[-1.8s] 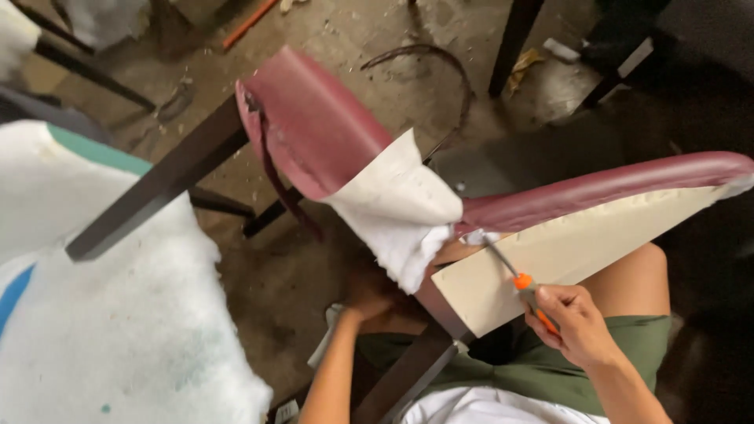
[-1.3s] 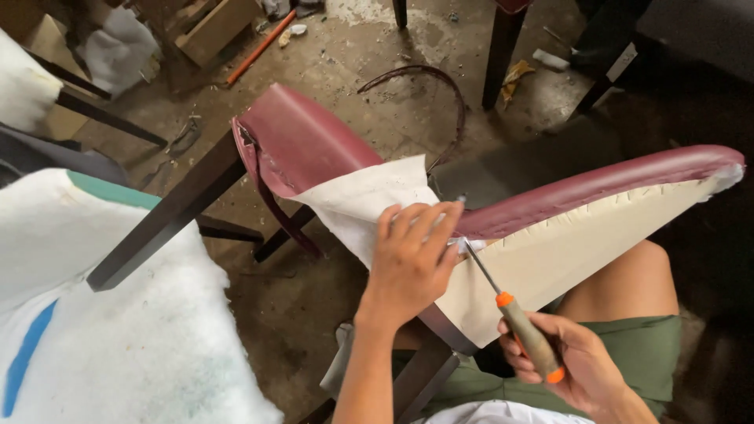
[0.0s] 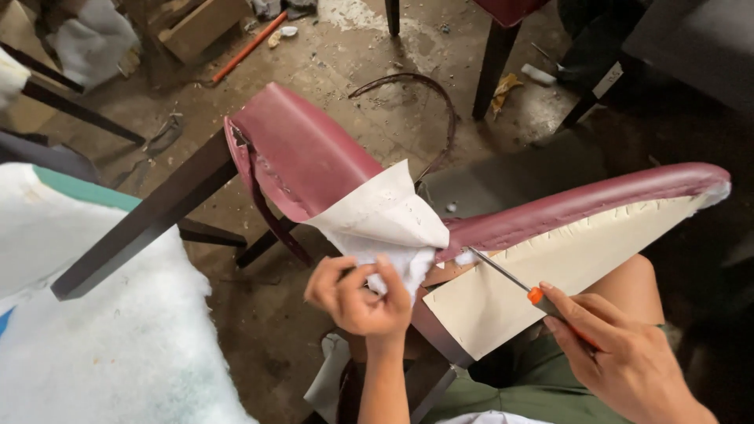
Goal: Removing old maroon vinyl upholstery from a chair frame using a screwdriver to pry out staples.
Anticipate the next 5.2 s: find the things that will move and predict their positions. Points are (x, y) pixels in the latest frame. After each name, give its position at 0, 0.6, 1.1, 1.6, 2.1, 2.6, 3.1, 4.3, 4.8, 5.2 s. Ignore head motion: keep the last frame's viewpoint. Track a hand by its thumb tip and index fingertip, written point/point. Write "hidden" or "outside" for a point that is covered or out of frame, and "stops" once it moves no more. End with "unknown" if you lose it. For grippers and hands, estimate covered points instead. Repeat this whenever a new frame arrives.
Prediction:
screwdriver with orange and grey handle: (536, 297) (526, 298) (527, 303) (548, 301) (441, 304) (429, 302) (419, 308) (609, 275) (549, 308) (540, 302)
maroon vinyl chair with partly stripped upholstery: (406, 241) (400, 243) (413, 248) (418, 250) (427, 249) (418, 254) (420, 256) (415, 255) (419, 249) (419, 249)
left hand: (385, 259)/(381, 269) (366, 246)/(366, 235) (376, 255)/(374, 241) (377, 254)/(375, 242) (347, 249)/(366, 245) (340, 249)/(361, 248) (342, 248)/(364, 247) (373, 285)/(376, 291) (370, 281)/(374, 281) (373, 279)/(369, 280)
right hand: (554, 323)/(546, 283) (542, 312)/(533, 284) (535, 319)/(538, 304) (554, 311)/(558, 291) (496, 342)/(439, 312) (491, 294)/(433, 307) (457, 317)/(427, 319) (635, 288)/(611, 285) (568, 336)/(561, 305) (559, 329)/(554, 299)

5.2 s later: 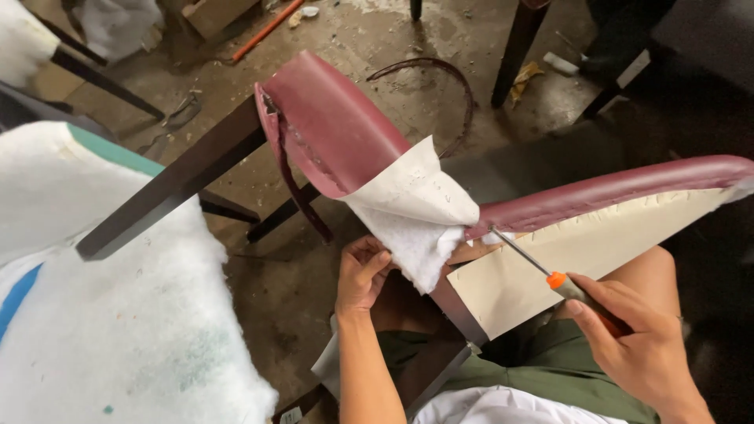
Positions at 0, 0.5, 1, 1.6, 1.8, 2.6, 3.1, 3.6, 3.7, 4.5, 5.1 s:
screwdriver with orange and grey handle: (556, 280) (548, 282) (543, 279) (556, 289) (559, 283) (545, 283) (533, 285) (534, 290) (525, 290) (576, 286) (636, 288)
left hand: (389, 253)/(385, 254) (391, 258)/(384, 253) (392, 250)/(377, 259) (485, 227)/(489, 223) (482, 224)/(485, 236) (416, 237)/(411, 224) (426, 235)/(411, 218) (431, 242)/(411, 224) (429, 242)/(410, 226) (423, 238)/(410, 218) (422, 240)/(407, 216)
right hand: (574, 306)/(571, 277) (565, 307)/(560, 280) (557, 304)/(558, 278) (566, 312)/(570, 287) (570, 309)/(573, 283) (556, 306)/(560, 281) (553, 294)/(532, 312) (548, 303)/(538, 325) (543, 297)/(531, 327) (589, 307)/(590, 275) (655, 317)/(647, 283)

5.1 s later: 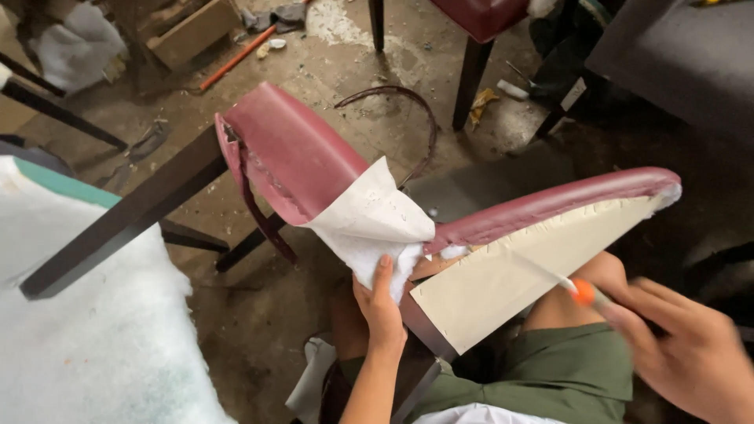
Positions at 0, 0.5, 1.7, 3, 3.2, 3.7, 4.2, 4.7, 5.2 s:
screwdriver with orange and grey handle: (582, 291) (536, 283) (515, 312) (519, 292) (523, 299) (561, 278) (565, 276) (568, 305) (549, 306)
maroon vinyl chair with partly stripped upholstery: (394, 241) (393, 244) (409, 255) (396, 245) (399, 247) (396, 244) (397, 245) (409, 258) (410, 254)
left hand: (384, 258)/(371, 236) (384, 261)/(370, 238) (402, 276)/(383, 254) (388, 265)/(376, 244) (388, 265)/(377, 247) (386, 264)/(374, 245) (387, 266)/(374, 249) (399, 277)/(382, 256) (400, 277)/(386, 257)
right hand: (600, 316)/(591, 286) (558, 305)/(548, 273) (531, 317)/(509, 316) (543, 300)/(519, 284) (540, 299)/(513, 306) (595, 300)/(565, 281) (623, 300)/(574, 288) (599, 320)/(570, 310) (556, 323)/(554, 317)

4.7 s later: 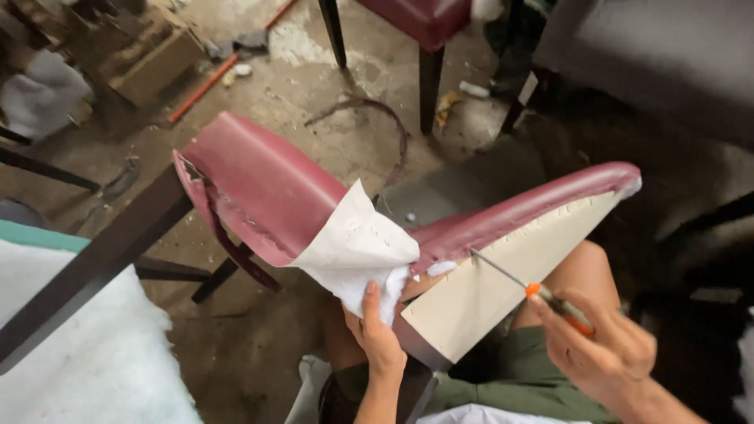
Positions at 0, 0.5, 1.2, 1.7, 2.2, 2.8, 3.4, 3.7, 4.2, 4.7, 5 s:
screwdriver with orange and grey handle: (534, 290) (518, 293) (549, 257) (548, 239) (537, 222) (541, 284) (577, 226) (561, 256) (566, 229) (553, 235) (531, 262)
maroon vinyl chair with partly stripped upholstery: (379, 261) (380, 257) (367, 251) (368, 251) (373, 252) (375, 255) (363, 249) stops
left hand: (369, 282)/(354, 263) (371, 282)/(358, 264) (355, 272)/(345, 254) (355, 272)/(346, 257) (357, 274)/(346, 257) (364, 282)/(352, 265) (352, 275)/(339, 256) (351, 274)/(337, 254) (352, 273)/(341, 254) (351, 271)/(338, 250) (349, 270)/(336, 250)
right hand: (564, 301)/(535, 295) (527, 309)/(523, 303) (572, 271)/(558, 253) (598, 248)/(556, 228) (578, 238)/(535, 215) (548, 296)/(543, 281) (592, 247)/(578, 216) (586, 272)/(569, 248) (594, 239)/(573, 229) (565, 251)/(554, 230) (534, 273)/(540, 262)

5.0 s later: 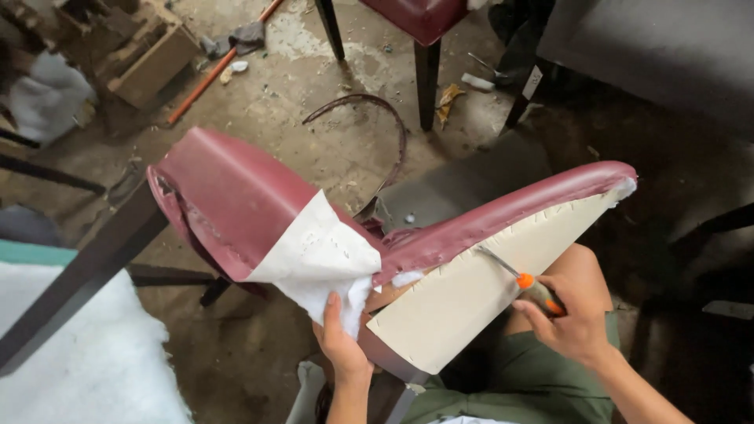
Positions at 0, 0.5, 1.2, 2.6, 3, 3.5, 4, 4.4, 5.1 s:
screwdriver with orange and grey handle: (525, 281) (524, 284) (536, 280) (524, 282) (583, 263) (584, 239) (593, 237) (574, 247) (554, 261)
left hand: (330, 296)/(320, 272) (331, 299)/(320, 271) (323, 298)/(315, 271) (327, 294)/(322, 272) (453, 326)/(400, 291) (501, 278)/(435, 252) (502, 281)/(439, 252) (504, 279)/(440, 253) (510, 277)/(441, 239)
right hand: (528, 294)/(535, 281) (544, 289)/(521, 303) (557, 288)/(531, 285) (546, 279)/(526, 299) (603, 282)/(595, 252) (641, 244)/(600, 224) (613, 251)/(596, 227) (581, 261)/(580, 240) (562, 254)/(557, 286)

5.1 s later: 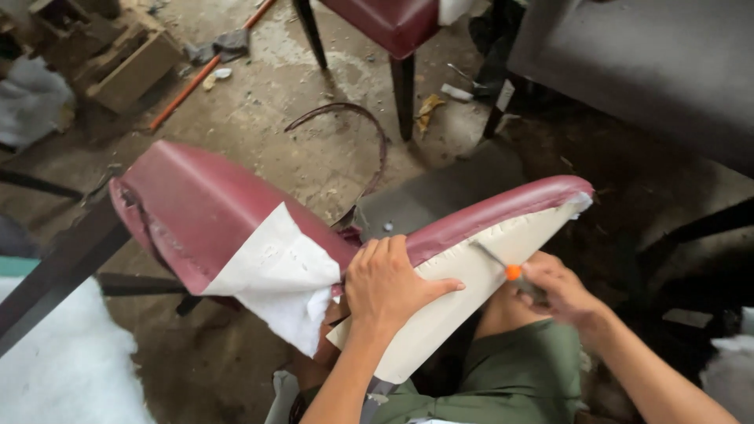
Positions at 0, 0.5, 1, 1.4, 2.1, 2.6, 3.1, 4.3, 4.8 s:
screwdriver with orange and grey handle: (514, 273) (513, 270) (558, 248) (577, 261) (547, 231) (542, 222) (538, 228) (543, 241) (564, 237)
left hand: (465, 290)/(402, 253) (460, 291)/(397, 263) (458, 286)/(396, 259) (461, 285)/(402, 247) (469, 279)/(408, 247) (468, 278)/(405, 246) (471, 281)/(411, 250) (469, 275)/(408, 239) (472, 279)/(409, 246)
right hand: (521, 266)/(517, 298) (518, 280)/(523, 272) (578, 263)/(562, 271) (594, 283)/(606, 260) (596, 239)/(559, 219) (564, 227)/(556, 212) (553, 229)/(556, 218) (555, 247)/(547, 245) (579, 250)/(579, 231)

